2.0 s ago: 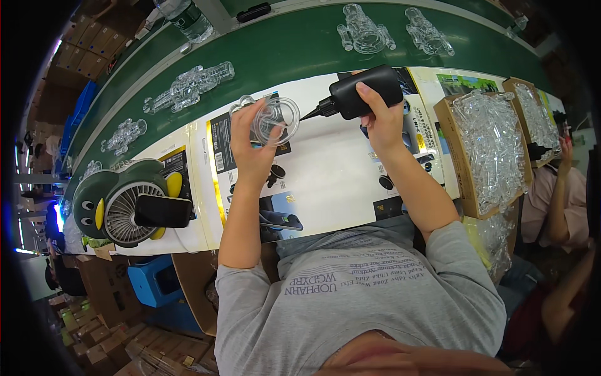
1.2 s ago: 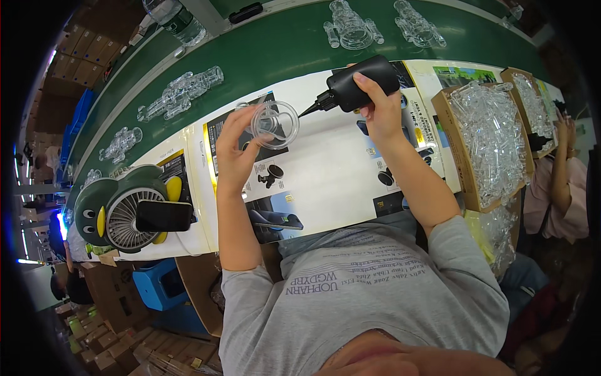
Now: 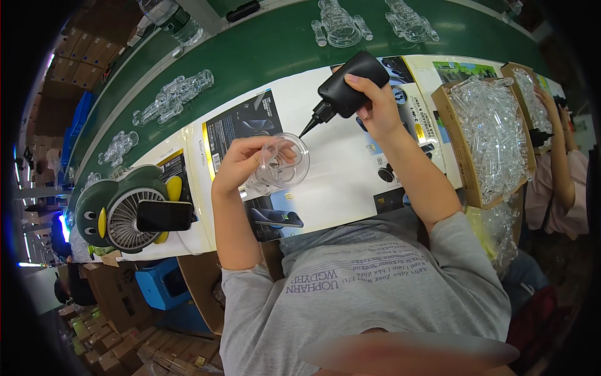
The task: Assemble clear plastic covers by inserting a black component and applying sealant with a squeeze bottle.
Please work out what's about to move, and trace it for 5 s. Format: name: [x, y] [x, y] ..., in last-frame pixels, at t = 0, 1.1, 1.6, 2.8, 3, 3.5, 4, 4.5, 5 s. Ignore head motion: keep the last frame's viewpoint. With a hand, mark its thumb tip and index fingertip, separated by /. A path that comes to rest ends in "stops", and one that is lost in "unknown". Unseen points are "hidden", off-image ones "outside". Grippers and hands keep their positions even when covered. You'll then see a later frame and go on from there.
black squeeze bottle: [350, 86] [341, 99] [318, 88] [304, 107] stops
clear plastic legs piece with round rim: [277, 164] [287, 188] [273, 139] [317, 34] [284, 125] [300, 145] [309, 168] [302, 164] [316, 164]
clear plastic robot-shaped body: [339, 24] [339, 24] [339, 24] [279, 26] [243, 74] [202, 139] [222, 153] [202, 168] [231, 153]
left hand: [273, 153]/[287, 144] [291, 174]/[305, 177] [264, 127]/[274, 118] [232, 116]/[232, 97] [226, 111]/[235, 96] [163, 140]/[176, 121] [164, 149]/[184, 119] [171, 151]/[184, 121] [248, 169]/[205, 131]
right hand: [351, 76]/[341, 70] [339, 94]/[330, 84] [321, 103]/[310, 78] [303, 41]/[300, 37] [301, 138]/[280, 115] [297, 160]/[292, 150] [293, 169]/[295, 172] [310, 181]/[296, 160] [314, 172]/[305, 133]

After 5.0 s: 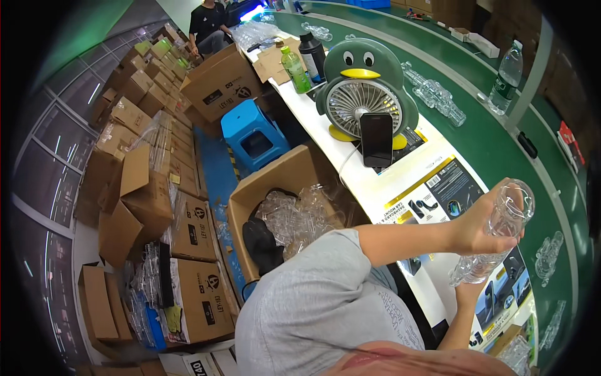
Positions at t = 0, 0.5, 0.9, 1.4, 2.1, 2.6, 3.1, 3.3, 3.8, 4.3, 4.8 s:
clear plastic legs piece with round rim: [470, 270] [467, 287] [525, 162] [473, 132] stops
clear plastic robot-shaped body: [501, 226] [507, 250] [551, 218] [500, 166] [498, 161] stops
clear plastic legs piece with round rim: hidden hidden hidden hidden hidden hidden hidden hidden [323, 217] [408, 210] [430, 212]
clear plastic legs piece with round rim: hidden hidden hidden hidden hidden hidden hidden hidden [317, 208] [405, 178] [429, 168]
left hand: [510, 249]/[515, 209] [497, 296]/[526, 235] [546, 261]/[571, 247] [505, 191]/[519, 181] [465, 221]/[470, 214] [316, 219]/[313, 209] [322, 234]/[328, 214] [324, 232]/[330, 216] [309, 211]/[316, 204] [386, 204]/[392, 179] [403, 215]/[427, 189]
right hand: [453, 268]/[476, 249] [459, 272]/[478, 259] [502, 258]/[519, 255] [505, 259]/[519, 252] [490, 256]/[491, 235] [499, 259]/[505, 239] [502, 262]/[508, 246] [502, 259]/[508, 245] [503, 263]/[511, 249] [501, 262]/[509, 250] [496, 255]/[497, 235]

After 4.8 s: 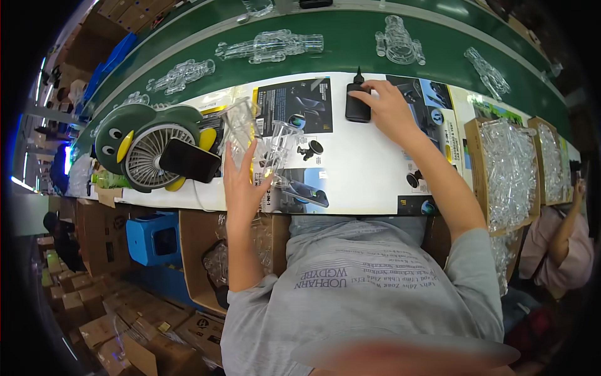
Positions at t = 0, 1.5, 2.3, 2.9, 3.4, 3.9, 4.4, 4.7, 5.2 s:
black squeeze bottle: [358, 102] [421, 90] [411, 99] [410, 99] [414, 98] [419, 96] stops
clear plastic legs piece with round rim: [282, 150] [324, 90] [328, 97] [330, 98] [332, 96] [335, 93] [334, 91] [334, 94] [334, 107]
clear plastic legs piece with round rim: [240, 127] [235, 140] stops
left hand: [268, 177]/[255, 142] [340, 103]/[323, 75] [338, 102]/[331, 81] [340, 104]/[334, 80] [340, 104]/[337, 78] [337, 104]/[330, 79] [327, 97]/[326, 77] [326, 97]/[326, 78] [328, 99]/[334, 88]
right hand: [377, 104]/[357, 91] [421, 84]/[415, 76] [406, 95]/[405, 84] [404, 95]/[403, 84] [409, 93]/[408, 83] [412, 92]/[416, 83] [413, 90]/[415, 82] [415, 87]/[408, 80] [416, 88]/[406, 80]

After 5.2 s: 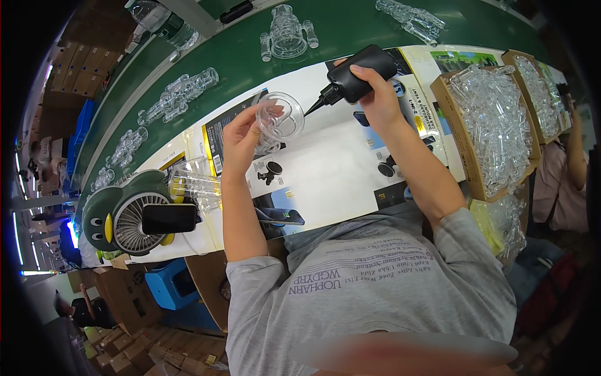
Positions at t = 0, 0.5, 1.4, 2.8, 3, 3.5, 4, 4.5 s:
black squeeze bottle: [359, 75] [357, 78] [348, 89] hidden hidden [326, 87] stops
clear plastic robot-shaped body: [287, 35] [287, 35] [287, 35] [287, 35] [287, 35] [212, 70] [203, 175] [150, 225]
clear plastic legs piece with round rim: [276, 121] [280, 146] [288, 177] [280, 104] [273, 50] [277, 37] [306, 121] [309, 132]
left hand: [264, 119]/[269, 102] [271, 135]/[287, 126] [291, 161]/[305, 166] [242, 104]/[229, 96] [245, 99]/[232, 92] [244, 95]/[230, 88] [257, 85]/[270, 72] [208, 104]/[219, 91]
right hand: [356, 68]/[344, 62] [355, 70]/[341, 64] [346, 86]/[331, 78] [273, 77]/[269, 73] [278, 27]/[273, 31] [276, 12]/[268, 21] [320, 131]/[303, 114] [314, 136]/[295, 118]

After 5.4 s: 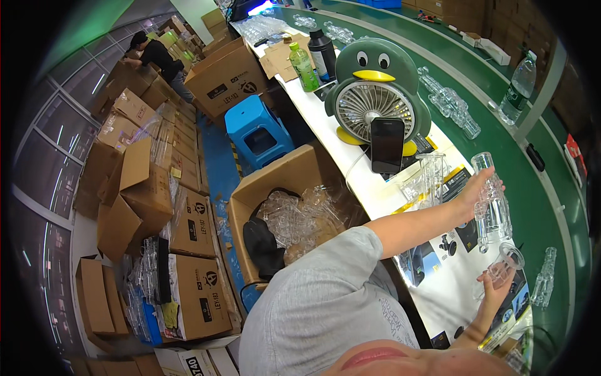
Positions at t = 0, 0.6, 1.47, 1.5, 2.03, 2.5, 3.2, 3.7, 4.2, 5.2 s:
clear plastic robot-shaped body: [491, 202] [491, 203] [491, 203] [491, 203] [491, 203] [491, 205] [491, 204] [430, 234] [185, 123] [434, 196]
clear plastic legs piece with round rim: [502, 266] [503, 265] [503, 265] [503, 266] [504, 265] [503, 266] [512, 276] [515, 278] [515, 270] [490, 261]
left hand: [490, 165]/[496, 177] [491, 168]/[495, 176] [491, 169]/[494, 177] [491, 169]/[494, 178] [491, 170]/[494, 177] [491, 170]/[494, 179] [493, 170]/[497, 178] [433, 235]/[468, 184] [180, 99]/[154, 101] [440, 157]/[456, 132]
right hand: [488, 274]/[506, 255] [496, 268]/[510, 254] [498, 268]/[511, 253] [498, 268]/[511, 253] [498, 267]/[511, 253] [498, 268]/[510, 253] [507, 272]/[520, 260] [512, 271]/[527, 273] [511, 264]/[526, 265] [473, 268]/[500, 254]

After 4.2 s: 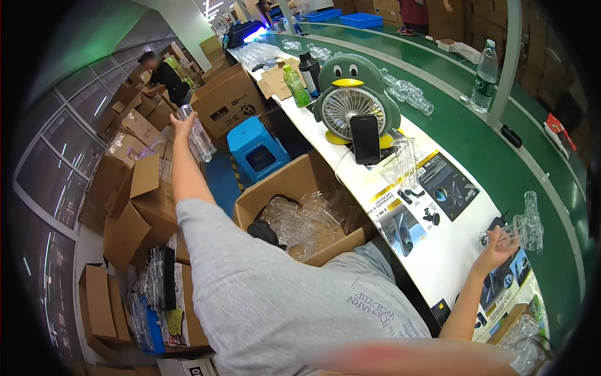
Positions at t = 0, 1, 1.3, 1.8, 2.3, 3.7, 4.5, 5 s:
clear plastic robot-shaped body: [196, 134] [411, 165] [442, 169] [442, 180] [438, 188] [469, 226] [486, 259] [479, 132]
clear plastic legs piece with round rim: [504, 235] [473, 223] [461, 223] [453, 229] [458, 235] hidden hidden [450, 107]
left hand: [193, 112]/[169, 114] [393, 123]/[406, 107] [422, 132]/[433, 117] [432, 148]/[445, 128] [432, 162]/[446, 140] [466, 256]/[479, 201] [474, 291]/[506, 254] [484, 151]/[497, 140]
right hand: [498, 229]/[515, 229] [458, 232]/[482, 214] [446, 237]/[468, 219] [441, 239]/[458, 220] [437, 242]/[454, 223] [458, 239]/[459, 228] [465, 233]/[481, 223] [485, 233]/[502, 220]

